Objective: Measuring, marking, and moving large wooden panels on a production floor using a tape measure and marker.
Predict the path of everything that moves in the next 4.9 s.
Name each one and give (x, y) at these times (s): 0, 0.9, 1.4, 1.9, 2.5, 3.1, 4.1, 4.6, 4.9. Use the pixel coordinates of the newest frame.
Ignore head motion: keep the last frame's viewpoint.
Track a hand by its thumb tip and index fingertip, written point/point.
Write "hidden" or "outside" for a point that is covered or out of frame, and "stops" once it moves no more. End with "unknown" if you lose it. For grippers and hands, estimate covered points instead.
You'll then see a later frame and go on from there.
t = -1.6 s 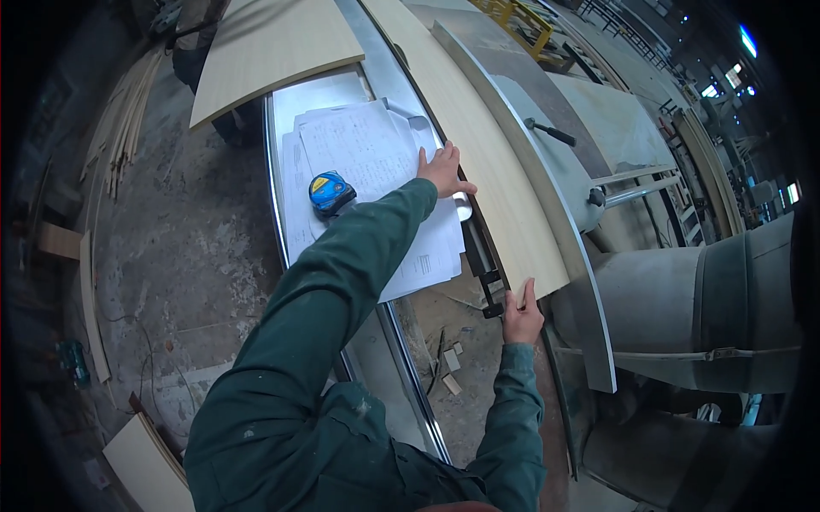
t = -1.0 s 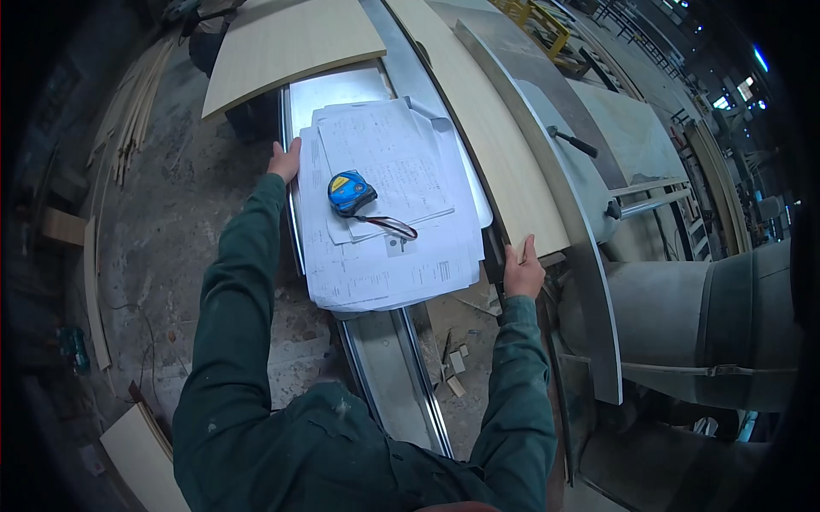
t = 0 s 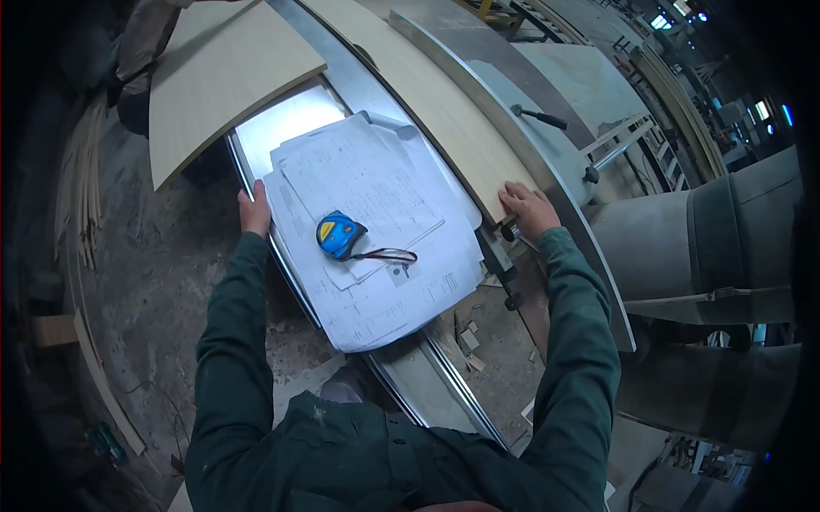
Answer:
long narrow wooden board: (429, 92) (430, 97) (419, 85) (407, 69) (389, 51) (372, 38) (362, 24) (372, 35) (371, 32)
left hand: (259, 181)/(247, 188) (257, 180)/(238, 190) (256, 181)/(240, 192) (258, 183)/(241, 191) (262, 193)/(246, 197) (259, 197)/(246, 196) (268, 200)/(253, 197) (248, 157)/(242, 165) (246, 158)/(242, 165)
right hand: (517, 208)/(502, 195) (523, 203)/(511, 183) (513, 182)/(498, 164) (495, 156)/(481, 139) (477, 131)/(463, 117) (459, 113)/(447, 101) (461, 115)/(450, 100) (461, 118)/(449, 98) (455, 109)/(441, 92)

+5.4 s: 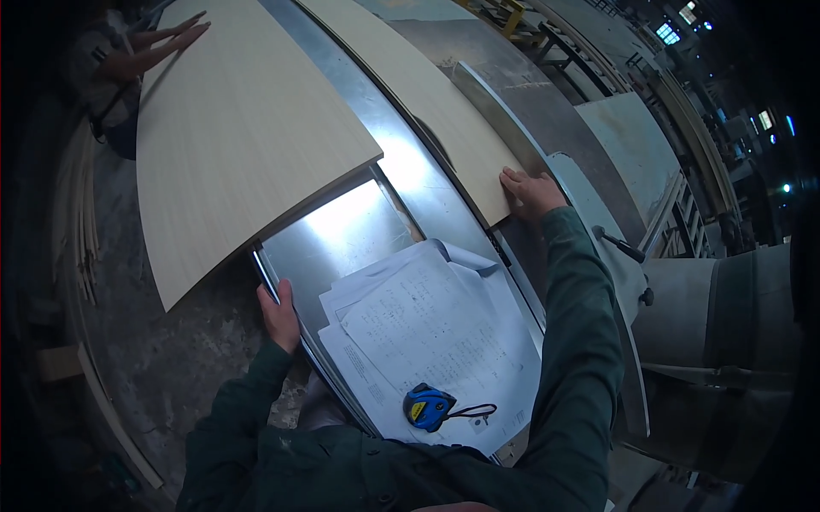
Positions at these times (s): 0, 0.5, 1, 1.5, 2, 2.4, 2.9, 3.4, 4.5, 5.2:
long narrow wooden board: (425, 92) (415, 85) (416, 85) (411, 79) (401, 62) (396, 24) (389, 12) (372, 10) (282, 108) (244, 145)
left hand: (283, 281)/(277, 280) (283, 283)/(276, 280) (281, 285)/(277, 282) (283, 288)/(278, 284) (290, 294)/(279, 289) (295, 295)/(282, 289) (298, 292)/(287, 285) (306, 291)/(293, 285) (258, 292)/(267, 281) (140, 261)/(172, 252)
right hand: (520, 204)/(504, 177) (511, 195)/(496, 162) (501, 176)/(484, 149) (488, 162)/(472, 132) (480, 139)/(463, 114) (480, 76)/(469, 53) (444, 28)/(466, 2) outside/(424, 5) (248, 256)/(268, 238) (187, 336)/(200, 335)

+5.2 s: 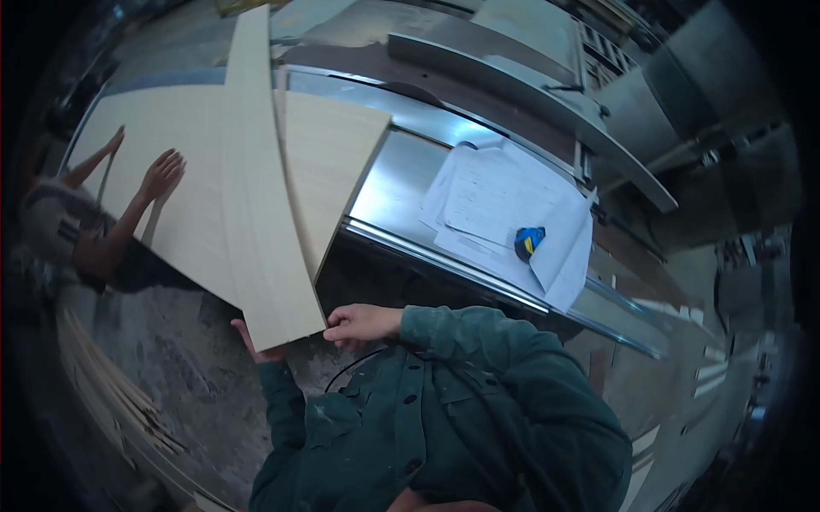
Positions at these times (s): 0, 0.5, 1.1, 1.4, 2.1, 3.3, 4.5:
long narrow wooden board: (256, 186) (259, 182) (274, 209) (288, 216) (283, 213) (282, 227) (282, 227)
large wooden panel: (211, 160) (211, 160) (211, 160) (211, 160) (199, 199) (262, 154) (225, 174)
left hand: (232, 324)/(258, 296) (255, 308)/(261, 324) (341, 357)/(343, 355) (357, 354)/(357, 349) (244, 305)/(258, 295) (249, 300)/(264, 293) (258, 307)/(265, 305)
right hand: (330, 333)/(335, 332) (375, 301)/(371, 298) (381, 332)/(377, 288) (407, 314)/(396, 277) (394, 303)/(405, 293) (563, 311)/(550, 302) (549, 312)/(554, 313)

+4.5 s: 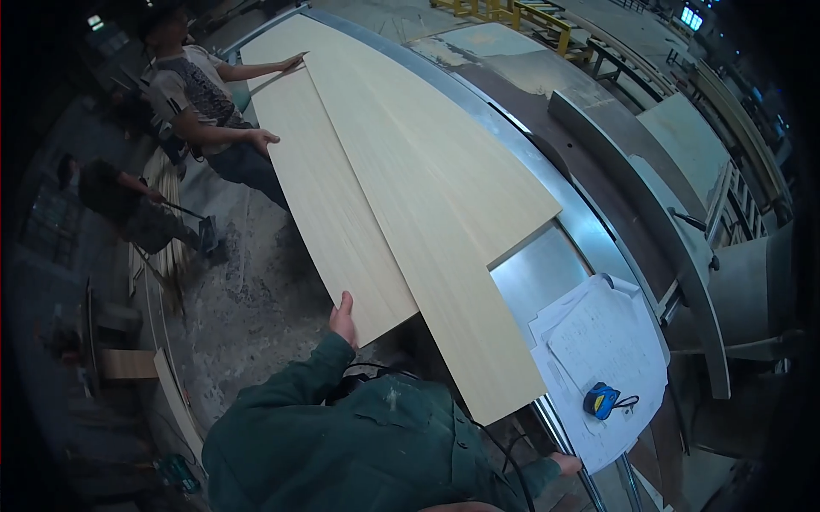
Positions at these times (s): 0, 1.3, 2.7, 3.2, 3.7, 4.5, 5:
long narrow wooden board: (410, 224) (423, 215) (393, 179) (393, 179) (393, 179) (410, 188) (406, 201)
large wooden panel: (391, 160) (351, 149) (355, 116) (353, 106) (387, 101) (417, 105) (438, 96)
left hand: (349, 292)/(356, 293) (355, 285)/(366, 290) (320, 181)/(332, 189) (320, 173)/(329, 184) (337, 150)/(343, 153) (408, 146)/(423, 137) (416, 148)/(432, 140)
right hand: (574, 454)/(577, 457) (486, 359)/(506, 353) (372, 302)/(373, 309) (377, 290)/(378, 301) (390, 286)/(395, 300) (379, 275)/(390, 279) (395, 270)/(397, 273)

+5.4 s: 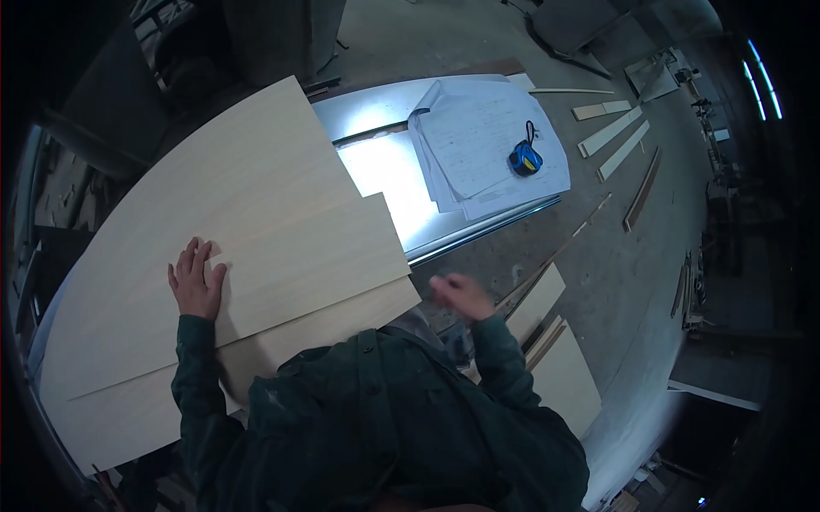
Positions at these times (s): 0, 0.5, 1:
long narrow wooden board: (237, 294) (234, 301) (244, 275)
blue tape measure: (524, 159) (522, 154) (471, 183)
left hand: (218, 268)/(204, 246) (217, 270)/(205, 248) (226, 244)/(217, 223)
right hand: (437, 276)/(437, 283) (515, 167)/(522, 138) (501, 184)/(471, 150)

